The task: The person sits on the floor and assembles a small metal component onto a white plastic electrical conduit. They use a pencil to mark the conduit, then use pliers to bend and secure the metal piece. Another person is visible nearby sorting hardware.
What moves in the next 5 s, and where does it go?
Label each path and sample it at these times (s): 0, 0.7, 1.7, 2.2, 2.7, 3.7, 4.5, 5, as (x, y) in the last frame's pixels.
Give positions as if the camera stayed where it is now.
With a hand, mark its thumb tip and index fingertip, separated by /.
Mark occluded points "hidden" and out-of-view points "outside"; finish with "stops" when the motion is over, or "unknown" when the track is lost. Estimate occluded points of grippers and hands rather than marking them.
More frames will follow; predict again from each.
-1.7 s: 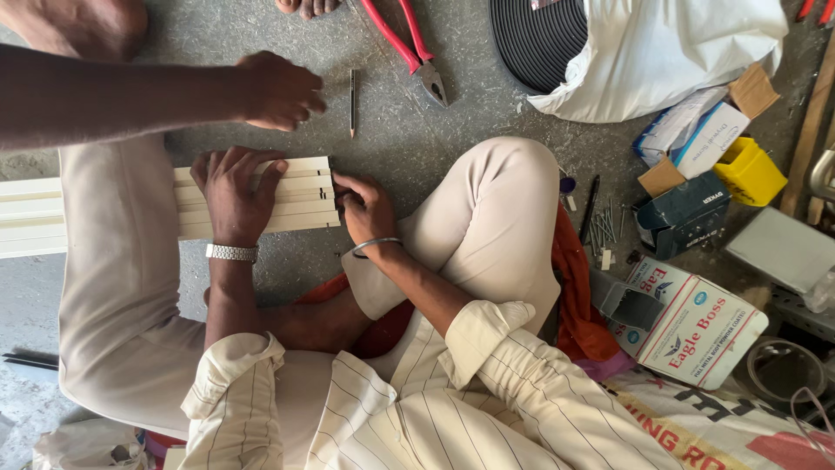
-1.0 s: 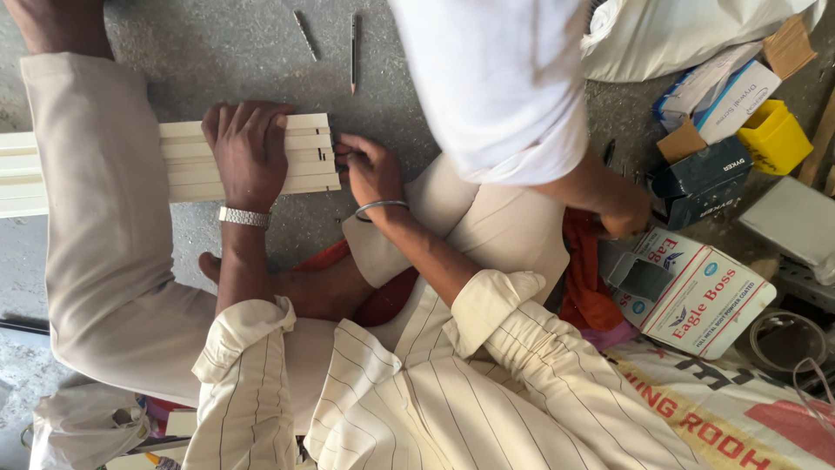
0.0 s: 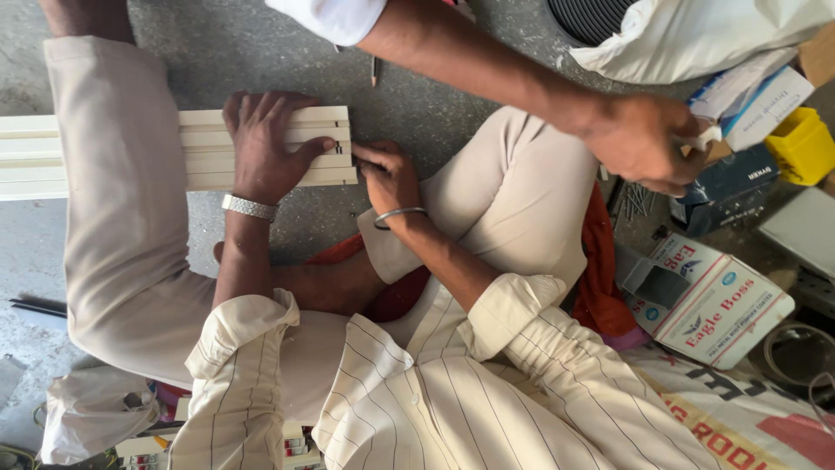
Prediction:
small metal roller fitting: hidden hidden hidden hidden (425, 107) (423, 107) (346, 151) (339, 145)
left hand: (334, 145)/(313, 102) (338, 171)/(318, 99) (340, 172)/(316, 104) (338, 173)/(310, 107) (336, 175)/(305, 103) (331, 178)/(297, 109) (332, 161)/(329, 137) (323, 154)/(320, 141)
right hand: (363, 163)/(348, 147) (364, 178)/(358, 160) (345, 185)/(347, 166) (344, 178)/(351, 170) (346, 177)/(348, 168) (428, 114)/(423, 79) (343, 157)/(340, 130) (336, 166)/(333, 130)

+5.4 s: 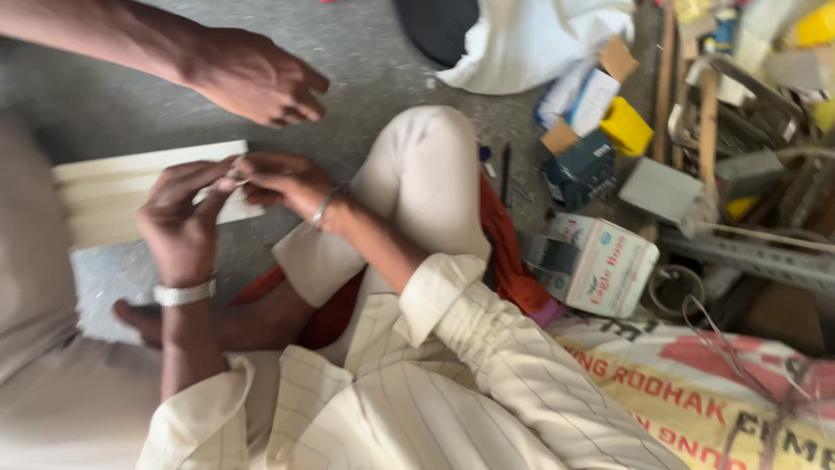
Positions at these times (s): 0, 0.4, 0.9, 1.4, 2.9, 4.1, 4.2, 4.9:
small metal roller fitting: (236, 175) (230, 170) (235, 203) (262, 221) (303, 206) (251, 170) (237, 171) (225, 156)
left hand: (237, 189)/(229, 172) (228, 196)/(215, 171) (225, 229)/(221, 209) (258, 221)/(259, 210) (279, 213)/(277, 208) (170, 199)/(145, 174) (160, 195)/(133, 170) (215, 188)/(162, 150)
right hand: (255, 172)/(240, 166) (247, 165)/(232, 158) (266, 186)/(257, 184) (270, 190)/(271, 205) (181, 45)/(184, 69) (261, 172)/(251, 155) (252, 172)/(241, 157) (233, 155)/(230, 144)

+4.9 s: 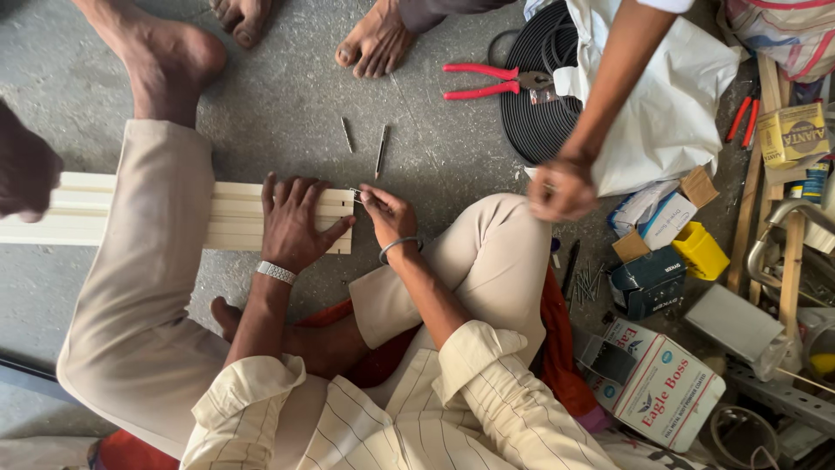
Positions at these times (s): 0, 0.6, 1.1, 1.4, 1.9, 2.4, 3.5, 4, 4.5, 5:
small metal roller fitting: (357, 196) (363, 195) (361, 193) (359, 200) (363, 206) (361, 213) (358, 212) (363, 213) (363, 216) (361, 207)
right hand: (364, 197)/(362, 187) (368, 197)/(366, 188) (367, 192)/(364, 183) (365, 196)/(360, 189) (370, 203)/(367, 199) (366, 211)/(363, 205) (370, 213)/(366, 200) (365, 220)/(363, 208) (362, 224)/(362, 211) (367, 211)/(365, 203)

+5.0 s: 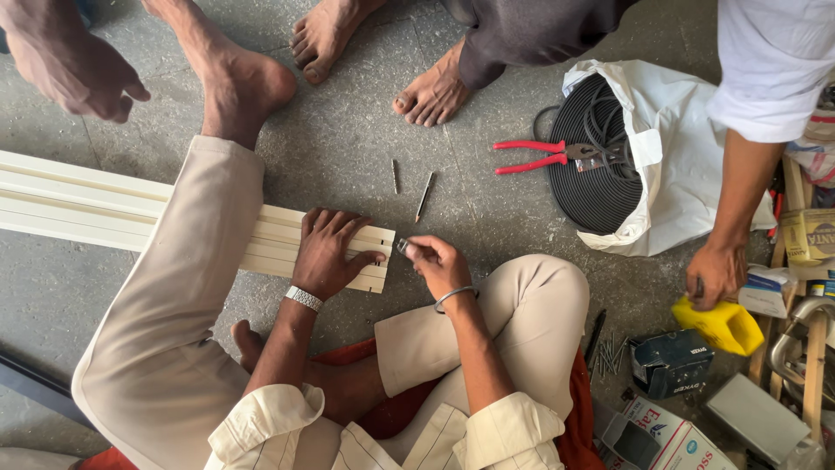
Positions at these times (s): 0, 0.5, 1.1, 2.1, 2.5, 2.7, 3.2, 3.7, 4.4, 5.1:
small metal roller fitting: (403, 245) (413, 240) (414, 233) (401, 279) (399, 281) (400, 281) (395, 289) (395, 292) (405, 296) (400, 291)
left hand: (385, 259)/(367, 219) (385, 250)/(370, 224) (387, 239)/(379, 229) (377, 302)/(376, 279) (372, 291)/(378, 283) (374, 291)/(379, 280) (375, 301)/(381, 286) (372, 312)/(377, 285) (371, 302)/(374, 270) (382, 296)/(381, 282)
right hand: (410, 250)/(408, 242) (419, 241)/(419, 231) (420, 232)/(420, 228) (404, 275)/(406, 270) (404, 273)/(400, 275) (403, 271)/(400, 274) (400, 283)/(396, 287) (399, 282)/(397, 293) (413, 294)/(405, 292) (408, 285)/(402, 293)

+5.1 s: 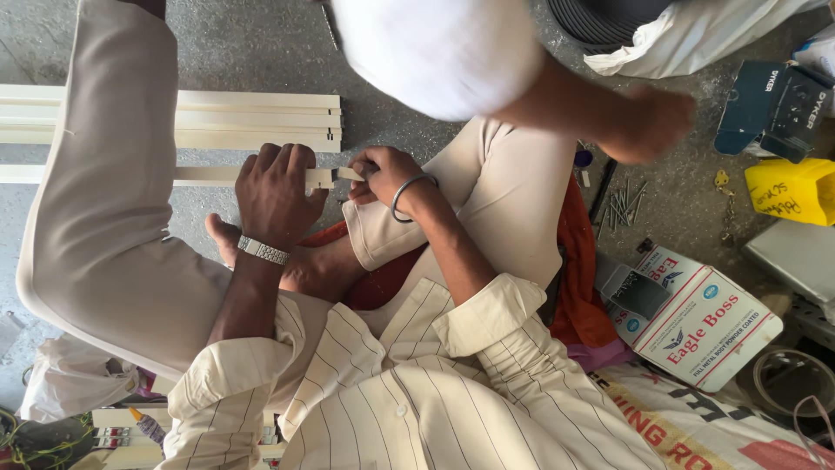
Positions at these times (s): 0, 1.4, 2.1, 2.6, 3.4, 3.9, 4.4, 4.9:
right hand: (358, 164)/(354, 175) (320, 199)/(346, 163) (324, 198)/(342, 170) (355, 165)/(345, 149) (347, 166)/(338, 154) (351, 168)/(345, 164) (346, 170)/(341, 163) (334, 176)/(334, 163)

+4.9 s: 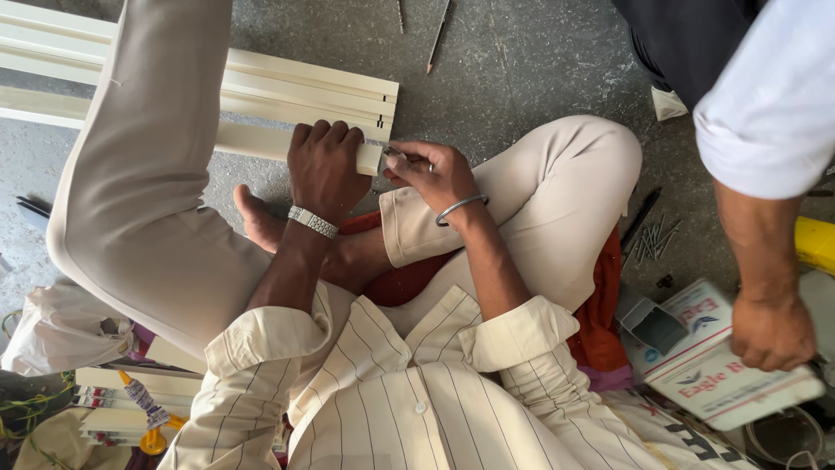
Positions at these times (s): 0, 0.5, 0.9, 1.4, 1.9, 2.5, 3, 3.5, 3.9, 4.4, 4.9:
small metal roller fitting: (394, 155) (391, 157) (387, 157) (404, 146) (414, 154) (394, 149) (393, 147) (392, 148) (392, 147) (393, 155) (390, 155)
right hand: (389, 160)/(387, 146) (372, 177)/(393, 148) (378, 176)/(392, 157) (398, 158)/(399, 137) (396, 168)/(410, 148) (400, 155)/(388, 137) (406, 150)/(389, 134) (404, 153)/(391, 140) (399, 148)/(386, 135) (364, 187)/(391, 132) (373, 171)/(399, 129)

